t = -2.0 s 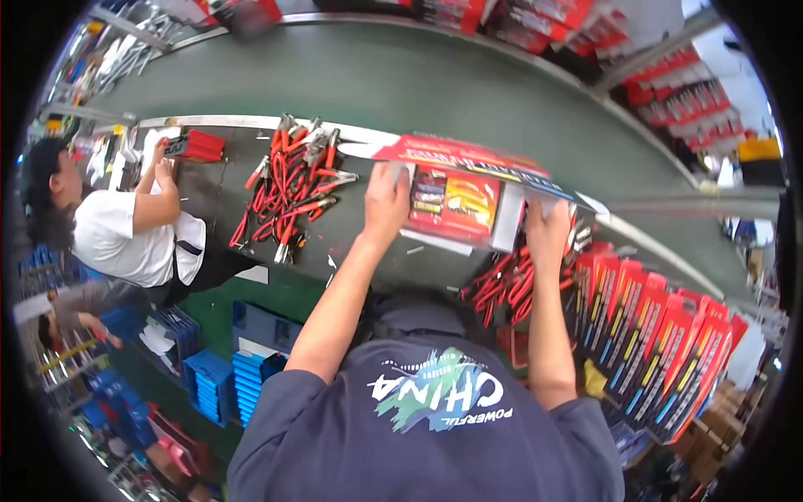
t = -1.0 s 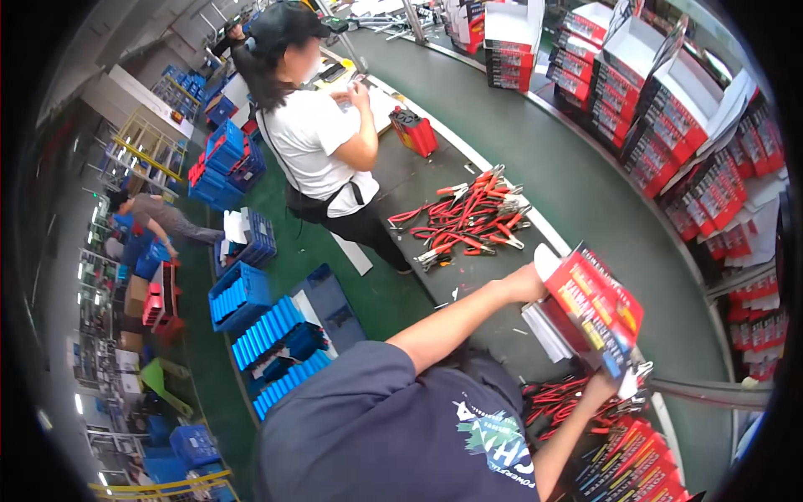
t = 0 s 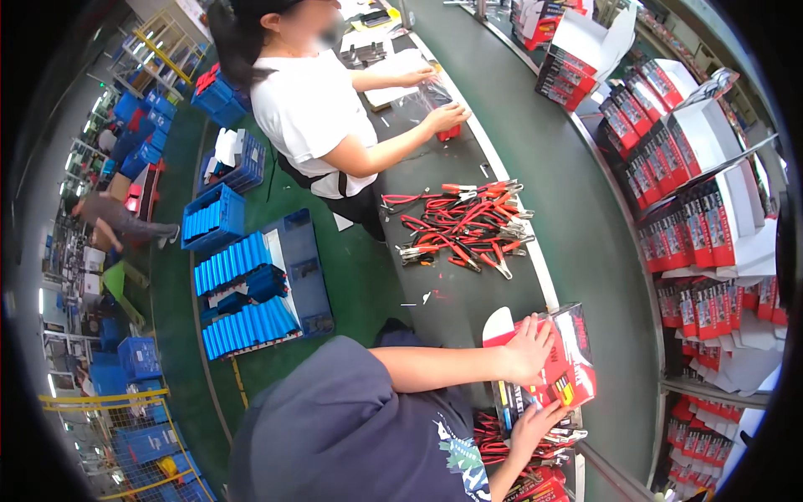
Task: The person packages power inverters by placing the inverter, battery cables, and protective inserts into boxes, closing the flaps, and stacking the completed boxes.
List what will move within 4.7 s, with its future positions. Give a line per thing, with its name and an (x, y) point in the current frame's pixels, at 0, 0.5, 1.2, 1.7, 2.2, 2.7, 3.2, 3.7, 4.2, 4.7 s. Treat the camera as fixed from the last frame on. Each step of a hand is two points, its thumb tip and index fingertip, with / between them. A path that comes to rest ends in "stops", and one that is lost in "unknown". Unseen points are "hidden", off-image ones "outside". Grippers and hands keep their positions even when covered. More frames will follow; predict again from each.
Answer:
red power inverter box: (542, 368) (548, 366) (550, 381) (581, 364) (586, 360) (587, 350) (589, 354) (590, 351) (595, 350) (600, 349)
left hand: (537, 379)/(548, 332) (528, 348)/(530, 321) (555, 347)/(571, 317) (571, 310)/(578, 285) (577, 303)/(584, 292) (579, 299)/(584, 283) (578, 302)/(583, 279) (597, 408)/(612, 401) (600, 406)/(615, 399) (590, 271)/(598, 235)
right hand: (535, 406)/(560, 400) (540, 411)/(548, 411) (570, 441)/(587, 427) (610, 417)/(612, 421) (615, 412)/(620, 405) (622, 400)/(621, 396) (623, 400)/(623, 391) (623, 394)/(618, 391) (625, 396)/(622, 388) (624, 403)/(626, 396)

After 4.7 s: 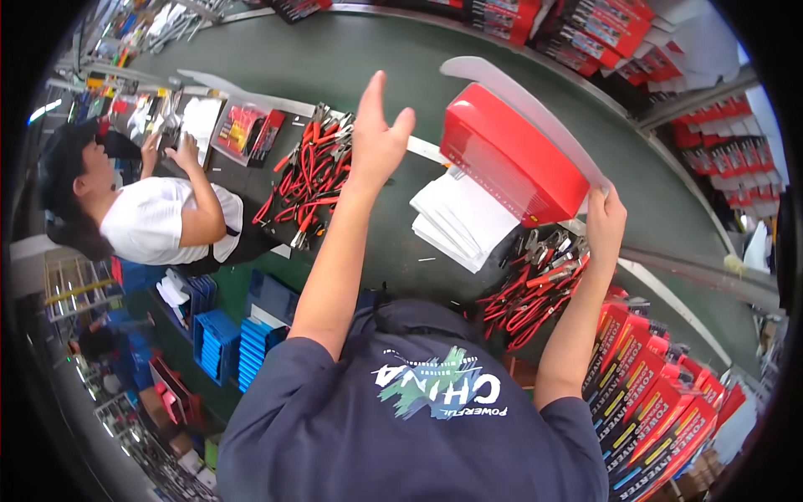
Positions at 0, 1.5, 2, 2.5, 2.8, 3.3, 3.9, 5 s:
red power inverter box: (517, 157) (492, 181) (494, 179) (510, 179) (500, 182) (494, 178) (501, 176) (424, 309)
left hand: (405, 110)/(380, 76) (417, 150)/(416, 144) (428, 103)/(450, 114) (448, 121)/(458, 105) (441, 137)/(447, 111) (439, 136)/(445, 110) (453, 139)/(459, 111) (378, 318)/(362, 271)
right hand: (596, 186)/(595, 176) (572, 223)/(580, 206) (564, 222)/(581, 197) (577, 230)/(586, 214) (576, 233)/(583, 218) (545, 180)/(555, 169) (549, 174)/(558, 167) (476, 341)/(485, 325)

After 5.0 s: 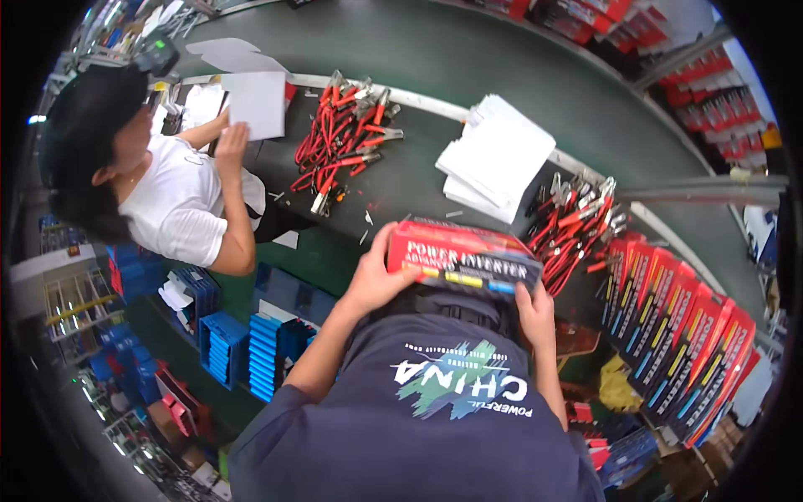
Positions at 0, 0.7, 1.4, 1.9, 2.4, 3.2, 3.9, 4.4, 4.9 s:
red power inverter box: (464, 257) (435, 262) (418, 272) (410, 269) (408, 293) (505, 295) (713, 423) (733, 402) hidden
left hand: (417, 270)/(395, 225) (431, 219)/(422, 214) (411, 211)/(397, 210) (416, 209)/(420, 215) (409, 231)/(409, 226) (379, 277)/(376, 212) (445, 306)/(467, 272) (401, 291)/(405, 270) (404, 300)/(410, 285)
right hand: (519, 285)/(524, 270) (478, 240)/(484, 225) (523, 225)/(524, 221) (525, 232)/(511, 251) (521, 256)/(507, 265) (521, 293)/(513, 258) outside (692, 434)/(697, 432) (598, 361)/(621, 347)

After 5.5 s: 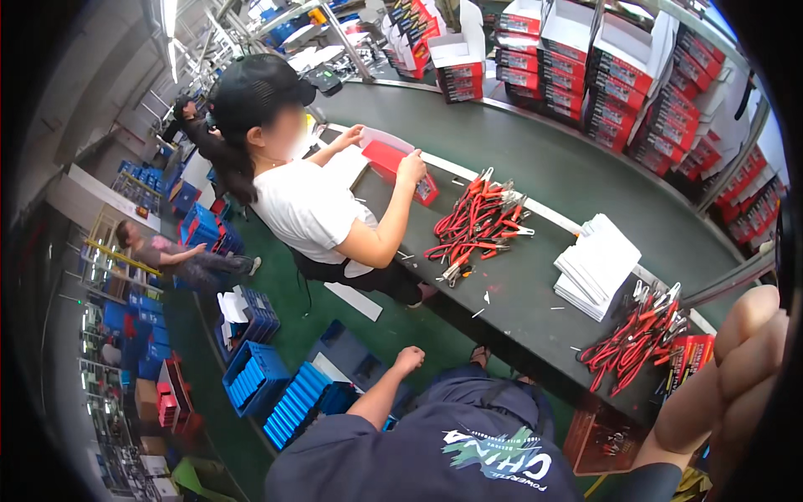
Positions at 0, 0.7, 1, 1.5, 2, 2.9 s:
left hand: (422, 353)/(424, 356) (452, 369)/(452, 369) (453, 367)/(452, 367) (457, 361)/(456, 360) (458, 358)/(456, 357) (450, 367)/(447, 367)

